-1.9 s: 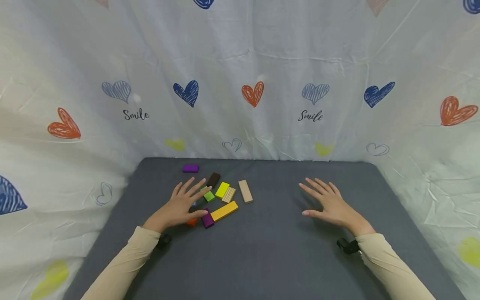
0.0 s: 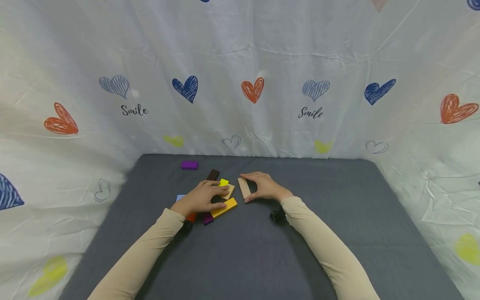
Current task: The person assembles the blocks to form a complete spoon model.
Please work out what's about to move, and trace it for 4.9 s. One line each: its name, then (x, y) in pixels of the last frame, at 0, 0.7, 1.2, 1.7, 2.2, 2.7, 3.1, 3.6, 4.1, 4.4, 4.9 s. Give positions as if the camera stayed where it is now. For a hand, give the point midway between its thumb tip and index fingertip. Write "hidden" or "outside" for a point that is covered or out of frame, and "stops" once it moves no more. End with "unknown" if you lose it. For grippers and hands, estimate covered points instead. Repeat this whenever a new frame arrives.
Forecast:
long plain wooden block: (245, 188) (253, 189) (272, 198) (285, 211) stops
right hand: (240, 188) (249, 187) (268, 197) (281, 211) (281, 215) (281, 216) (281, 216) (282, 222) stops

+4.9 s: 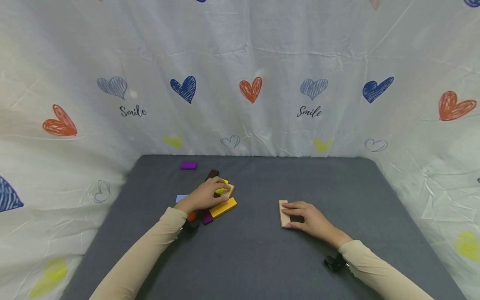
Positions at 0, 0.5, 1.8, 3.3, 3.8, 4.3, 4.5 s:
short striped wooden block: (229, 191) (229, 191) (228, 191) (252, 185) (271, 187) (283, 192) (283, 194)
left hand: (227, 194) (227, 191) (227, 192) (246, 188) (264, 189) (276, 193) (276, 195)

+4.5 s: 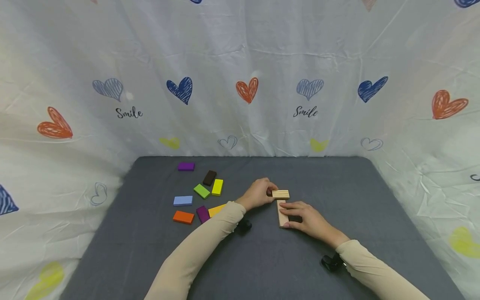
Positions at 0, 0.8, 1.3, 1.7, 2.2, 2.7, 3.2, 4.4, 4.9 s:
left hand: (274, 195) (274, 197) (273, 197) (273, 197) (271, 196) (247, 180) (215, 200) (210, 213) (211, 213)

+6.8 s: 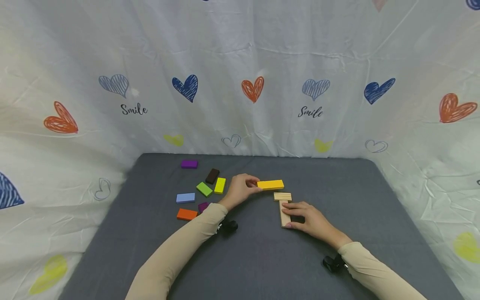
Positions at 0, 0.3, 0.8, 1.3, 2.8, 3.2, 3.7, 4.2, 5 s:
long orange-yellow block: (271, 185) (278, 186) stops
left hand: (259, 186) (267, 185) (270, 185) (270, 188) (268, 190) (261, 187) (231, 180) (217, 185) (217, 185)

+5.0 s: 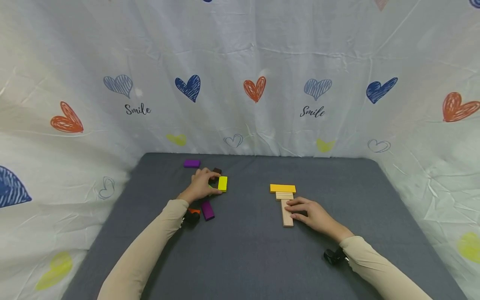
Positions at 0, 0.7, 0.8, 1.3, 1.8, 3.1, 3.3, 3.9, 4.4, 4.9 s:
short bright yellow block: (223, 184) (266, 213) (276, 225) (289, 237) stops
left hand: (219, 184) (262, 215) (272, 227) (285, 240) (287, 242) (286, 239) (286, 239) (287, 238) (274, 228) (225, 191)

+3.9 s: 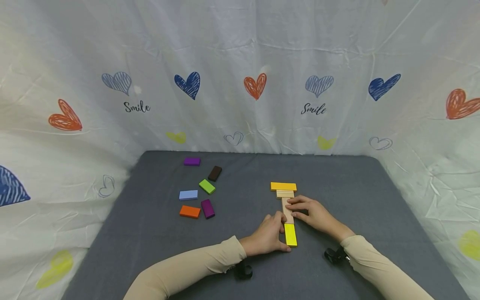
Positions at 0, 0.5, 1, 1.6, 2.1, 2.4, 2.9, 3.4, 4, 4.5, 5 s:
lime green block: (207, 187) (207, 187) (207, 187) (207, 187) (207, 187) (207, 186) (210, 185) (227, 186) (254, 205) (275, 235) (288, 248)
left hand: (287, 237) (275, 226) (225, 189) (207, 186) (206, 188) (206, 188) (209, 186) (226, 188) (254, 208) (275, 237) (288, 250)

